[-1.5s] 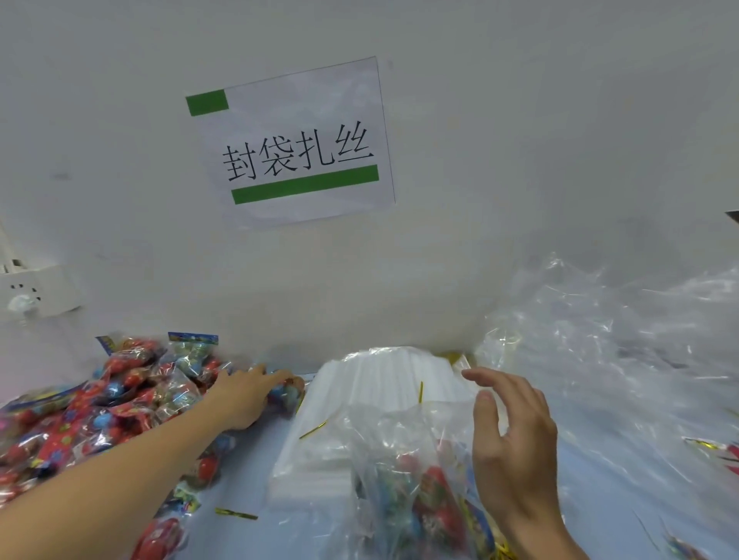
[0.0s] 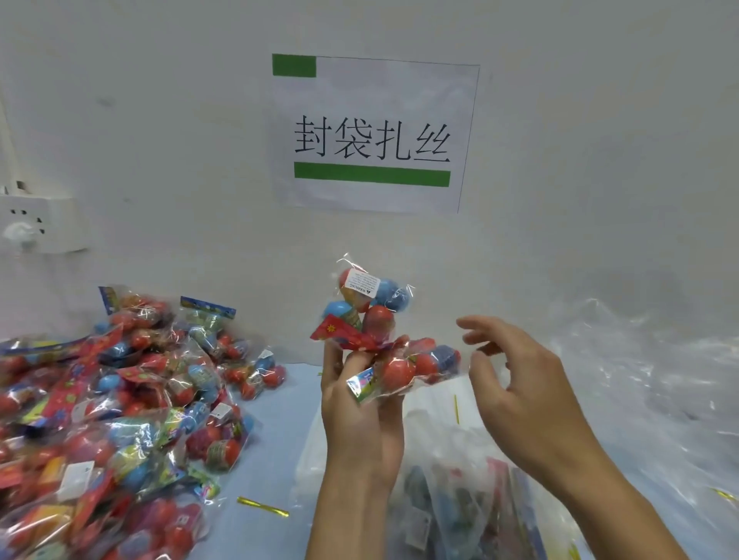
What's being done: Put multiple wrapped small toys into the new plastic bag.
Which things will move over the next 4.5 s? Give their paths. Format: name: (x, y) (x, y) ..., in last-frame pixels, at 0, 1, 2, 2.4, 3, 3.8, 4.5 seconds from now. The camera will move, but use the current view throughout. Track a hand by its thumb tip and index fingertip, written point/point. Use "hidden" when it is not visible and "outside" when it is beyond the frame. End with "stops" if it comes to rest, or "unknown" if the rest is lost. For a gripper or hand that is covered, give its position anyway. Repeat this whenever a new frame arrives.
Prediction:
toy packet with red header card: (365, 305) (509, 323) (475, 360) (446, 356) (462, 382) (509, 398) (503, 403)
toy packet with blue-green header card: (406, 367) (437, 378) (442, 371) (419, 358) (435, 365) (483, 354) (473, 356)
left hand: (374, 346)/(369, 318) (403, 338)/(387, 299) (430, 331)/(437, 298) (391, 321)/(414, 292) (466, 343)/(403, 313) (477, 332)/(458, 340) (483, 322)/(447, 336)
right hand: (472, 351)/(451, 322) (506, 313)/(510, 315) (478, 335)/(474, 358) (432, 355)/(432, 385) (477, 354)/(473, 384) (515, 333)/(505, 368) (507, 336)/(495, 377)

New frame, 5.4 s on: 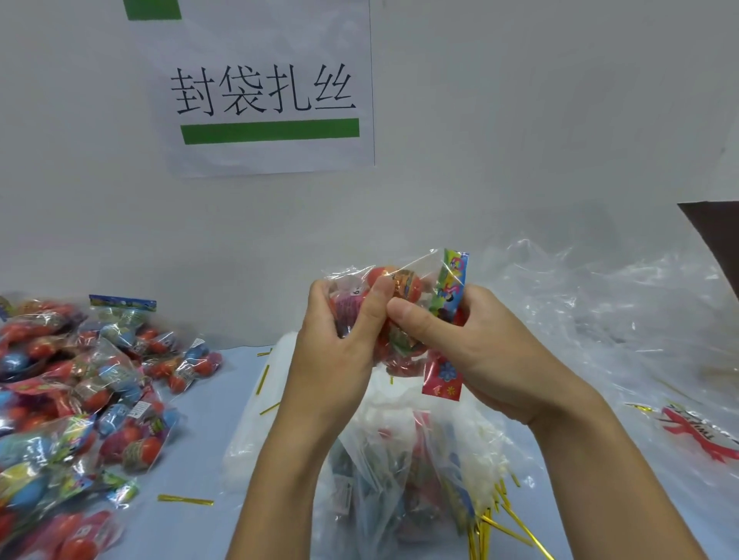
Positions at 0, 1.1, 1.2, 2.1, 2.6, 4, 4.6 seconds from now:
toy packet with red header card: (430, 363) (524, 338) (516, 339) (428, 382) (420, 369) hidden (411, 368)
toy packet with blue-green header card: (395, 306) (492, 292) (481, 292) (410, 345) (400, 318) (363, 335) (394, 327)
clear plastic bag of toy packets: (395, 476) (378, 467) (378, 465) (367, 462) (369, 437) (333, 379) (397, 357)
left hand: (384, 278)/(377, 282) (357, 354)/(374, 314) (356, 357)/(383, 304) (393, 384)/(410, 302) (353, 306)/(356, 272) (473, 321)/(496, 301) (337, 339)/(354, 332)
right hand: (394, 302)/(380, 301) (485, 285)/(479, 276) (476, 290)/(469, 276) (397, 354)/(407, 357) (386, 314)/(383, 323) (402, 307)/(372, 300) (401, 307)/(383, 314)

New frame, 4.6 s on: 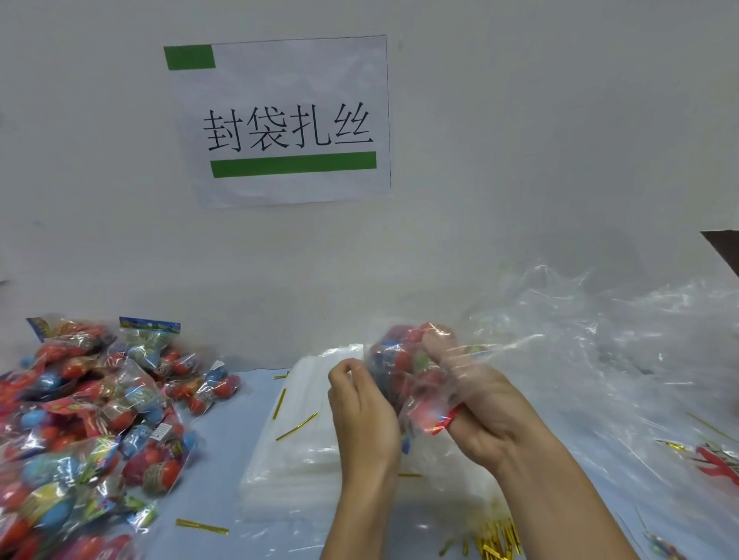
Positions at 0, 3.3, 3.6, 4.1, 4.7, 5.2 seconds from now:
toy packet with red header card: (427, 398) (339, 383) (337, 381) (347, 369) (354, 351) (355, 352)
toy packet with blue-green header card: (410, 356) (322, 347) (326, 345) (329, 342) (337, 331) (338, 331)
clear plastic bag of toy packets: (413, 387) (342, 377) (345, 375) (352, 367) (360, 356) (357, 354)
left hand: (354, 366)/(371, 359) (303, 357)/(336, 338) (303, 353)/(334, 333) (318, 351)/(350, 340) (326, 347)/(355, 352) (333, 348)/(357, 355)
right hand: (418, 336)/(399, 342) (394, 344)/(389, 364) (419, 359)/(438, 385) (367, 378)/(393, 364) (378, 370)/(400, 393) (371, 377)/(385, 394)

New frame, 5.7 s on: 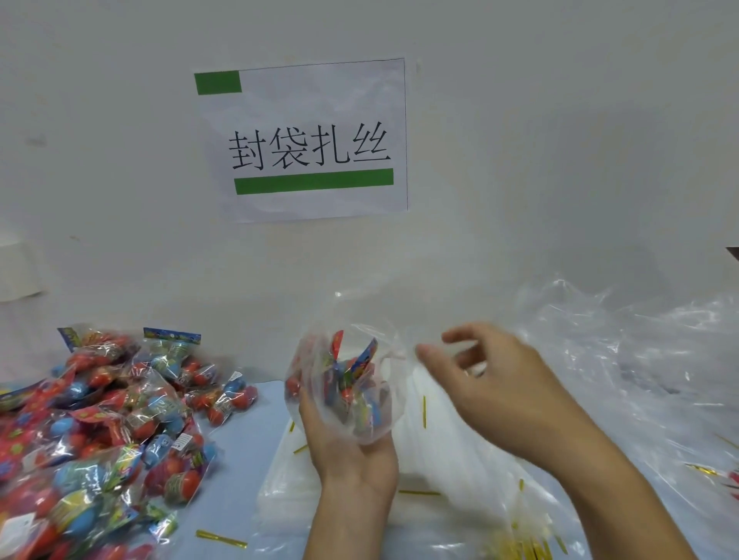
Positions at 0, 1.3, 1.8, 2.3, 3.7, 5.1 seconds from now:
toy packet with red header card: (337, 375) (403, 409) (428, 450) (487, 463) hidden hidden
toy packet with blue-green header card: (358, 375) (445, 392) (469, 416) (522, 412) hidden hidden
clear plastic bag of toy packets: (349, 381) (418, 403) (434, 427) (478, 431) (498, 520) (436, 524)
left hand: (320, 354)/(330, 337) (364, 331)/(386, 345) (355, 343)/(373, 350) (388, 368)/(405, 367) (452, 441)/(476, 453) (414, 431)/(438, 444)
right hand: (413, 346)/(433, 341) (491, 321)/(481, 345) (506, 321)/(500, 325) (554, 314)/(518, 285) (491, 441)/(482, 416) (452, 435)/(444, 416)

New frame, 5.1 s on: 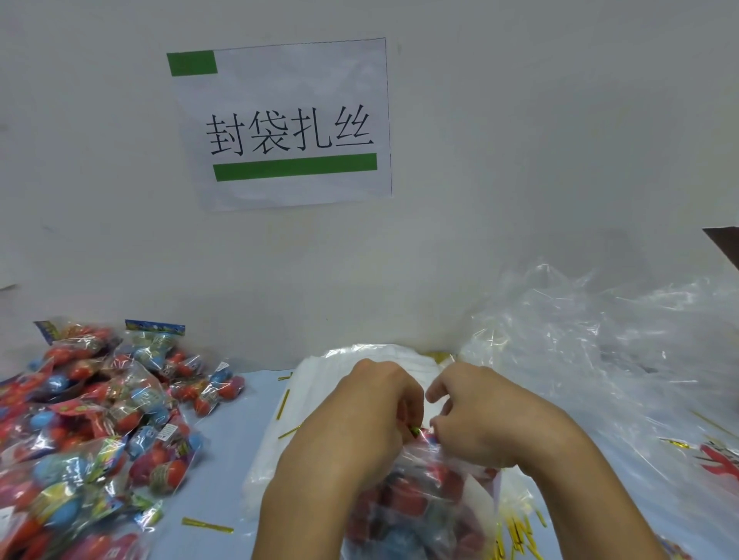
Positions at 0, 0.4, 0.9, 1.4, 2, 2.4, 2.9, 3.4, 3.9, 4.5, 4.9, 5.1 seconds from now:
clear plastic bag of toy packets: (418, 502) (417, 503) (441, 490) (434, 491) (435, 471) (455, 476) (454, 477) (432, 472) (436, 459) (424, 458) (441, 448) (445, 449)
left hand: (397, 414)/(420, 426) (398, 420)/(414, 425) (452, 468)/(451, 441) (431, 450)/(435, 452) (424, 410)/(427, 428) (455, 435)/(468, 427) (445, 448)/(439, 456) (425, 391)/(452, 379) (411, 382)/(423, 388) (415, 351)/(429, 346) (480, 485)/(461, 442) (493, 486)/(457, 441)
right hand: (435, 417)/(427, 398) (438, 435)/(423, 420) (473, 362)/(458, 373) (467, 439)/(446, 448) (457, 373)/(435, 378) (433, 370)/(420, 371) (431, 365)/(417, 365) (433, 356)/(418, 367) (452, 351)/(436, 360) (452, 351)/(434, 349) (449, 353)/(432, 359) (450, 356)/(429, 358)

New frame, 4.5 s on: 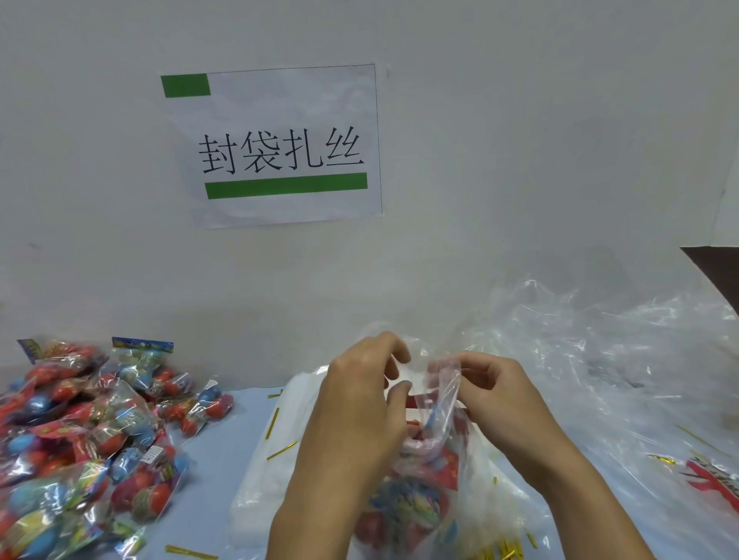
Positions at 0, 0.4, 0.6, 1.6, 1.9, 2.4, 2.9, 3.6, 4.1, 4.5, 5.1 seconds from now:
clear plastic bag of toy packets: (413, 479) (430, 469) (435, 470) (437, 500) (431, 481) (422, 485) (424, 471) (342, 453) (348, 464) (366, 498) (371, 474)
left hand: (404, 371)/(417, 366) (469, 508)/(450, 463) (482, 508)/(447, 461) (465, 426)/(427, 465) (447, 397)/(444, 421) (431, 363)/(422, 330) (431, 498)/(374, 362) (342, 371)/(315, 353) (388, 381)/(373, 379) (400, 374)/(383, 373) (419, 358)/(361, 330)
right hand: (441, 370)/(423, 367) (438, 371)/(421, 377) (440, 374)/(418, 376) (438, 369)/(423, 377) (451, 365)/(435, 377) (447, 366)/(443, 380) (454, 364)/(447, 382) (397, 387)/(385, 345) (322, 494)/(311, 424) (353, 476)/(367, 470) (354, 425)/(364, 440)

